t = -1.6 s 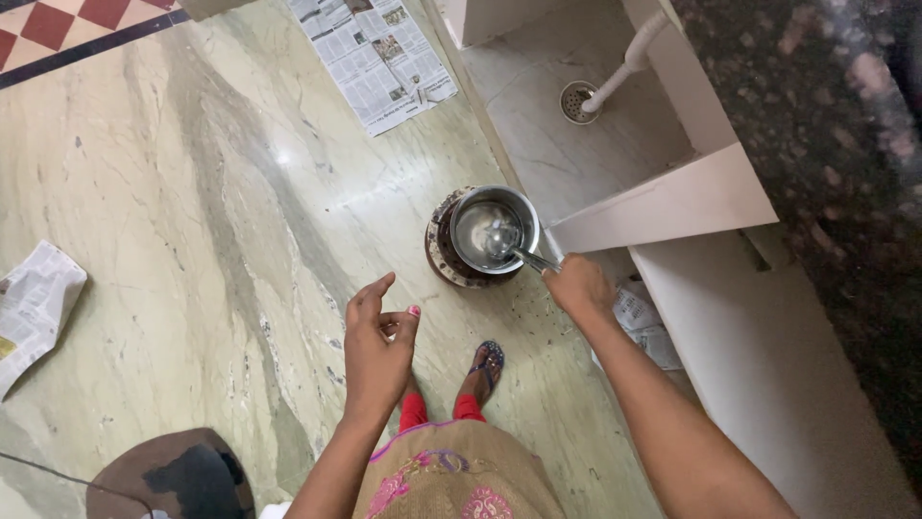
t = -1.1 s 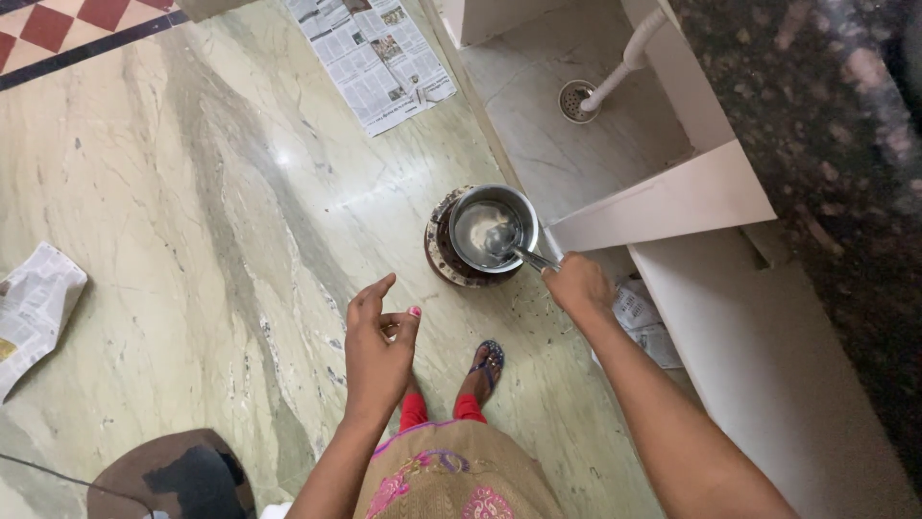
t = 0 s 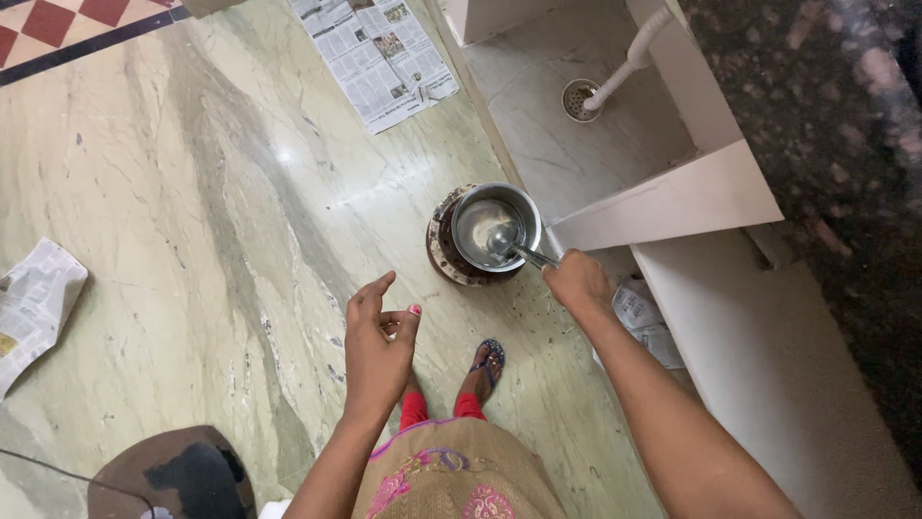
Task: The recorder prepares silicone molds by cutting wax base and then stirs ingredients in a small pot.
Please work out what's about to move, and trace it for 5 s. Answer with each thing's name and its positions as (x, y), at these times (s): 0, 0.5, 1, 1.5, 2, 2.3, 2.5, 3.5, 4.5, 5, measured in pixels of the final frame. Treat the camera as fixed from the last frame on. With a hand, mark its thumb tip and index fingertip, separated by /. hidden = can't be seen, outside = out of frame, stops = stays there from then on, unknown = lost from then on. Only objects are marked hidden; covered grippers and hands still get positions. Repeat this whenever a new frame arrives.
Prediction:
steel ladle: (527, 254) (529, 247) (524, 231) stops
right hand: (544, 270)/(564, 266) (551, 264)/(567, 255) (571, 225)/(557, 225) (548, 224)/(542, 223) (539, 226)/(536, 227) (546, 231)/(539, 228) stops

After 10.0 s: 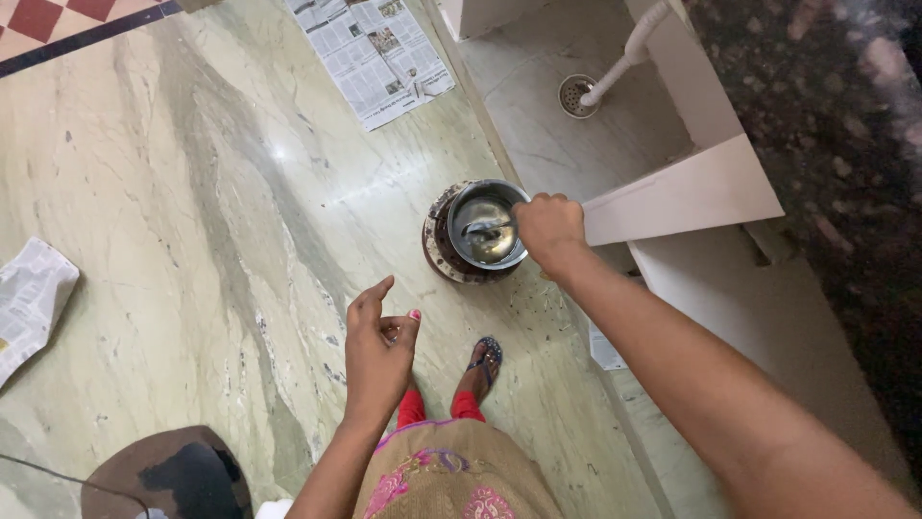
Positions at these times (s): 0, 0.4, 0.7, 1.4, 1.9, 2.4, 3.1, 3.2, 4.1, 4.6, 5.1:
steel ladle: (504, 223) (510, 220) (513, 216) (514, 228) (513, 218) (513, 228) (510, 228) (514, 227) (524, 238) (522, 238) (515, 243)
right hand: (533, 224)/(527, 221) (539, 218)/(533, 215) (543, 213)/(537, 212) (540, 222)/(535, 223) (539, 212)/(534, 212) (543, 224)/(539, 226) (537, 227)/(532, 225) (541, 229)/(540, 225) (546, 240)/(554, 235) (543, 241)/(549, 237) (540, 246)/(544, 240)

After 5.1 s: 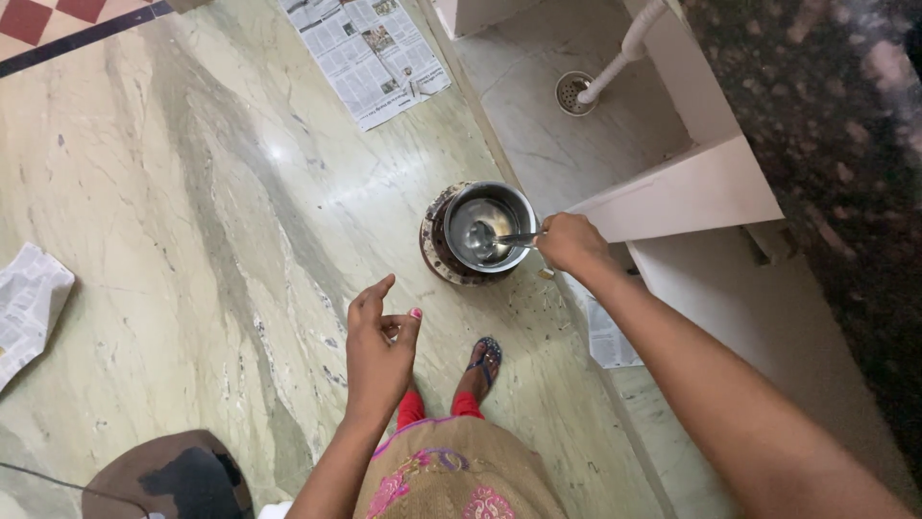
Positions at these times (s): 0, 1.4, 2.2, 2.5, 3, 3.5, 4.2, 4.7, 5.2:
steel ladle: (514, 239) (511, 223) (523, 220) (525, 224) (523, 230) (517, 241) (521, 237) (519, 244) (516, 254)
left hand: (413, 313)/(393, 278) (414, 317)/(394, 280) (414, 316)/(395, 280) (438, 329)/(436, 314) outside/(579, 462) (505, 445)/(518, 398) (483, 508)/(495, 474) unknown
right hand: (539, 241)/(543, 236) (531, 228)/(536, 219) (548, 229)/(552, 230) (553, 236)/(557, 238) (556, 259)/(556, 255) (548, 257)/(549, 255) (558, 258)/(554, 257) (549, 265)/(551, 265) (546, 273)/(544, 277)

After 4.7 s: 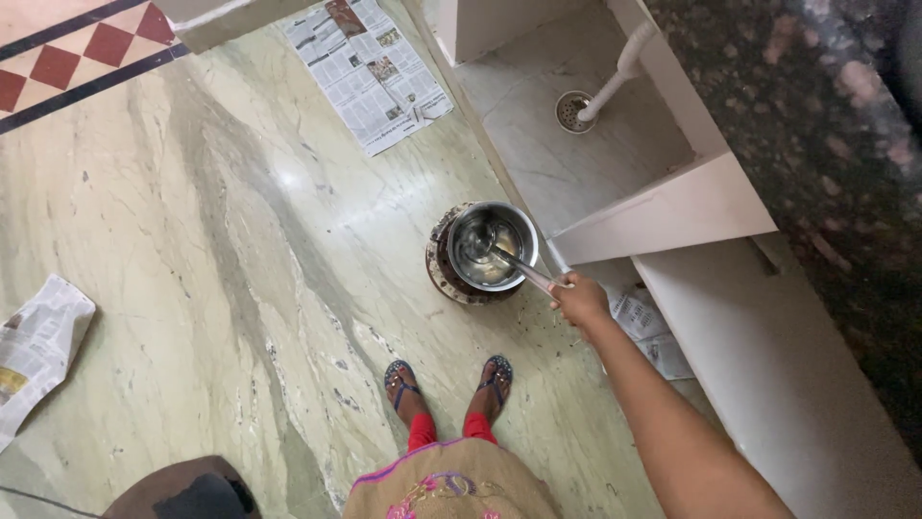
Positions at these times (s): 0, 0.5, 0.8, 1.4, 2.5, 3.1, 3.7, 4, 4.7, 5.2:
right hand: (552, 286)/(554, 285) (549, 293)/(548, 298) (551, 289)/(551, 291) (551, 292)/(554, 295) (550, 286)/(560, 283) (539, 265)/(547, 261) (544, 279)/(548, 268) (530, 276)/(535, 271) (554, 277)/(561, 274) (558, 281)/(567, 280)

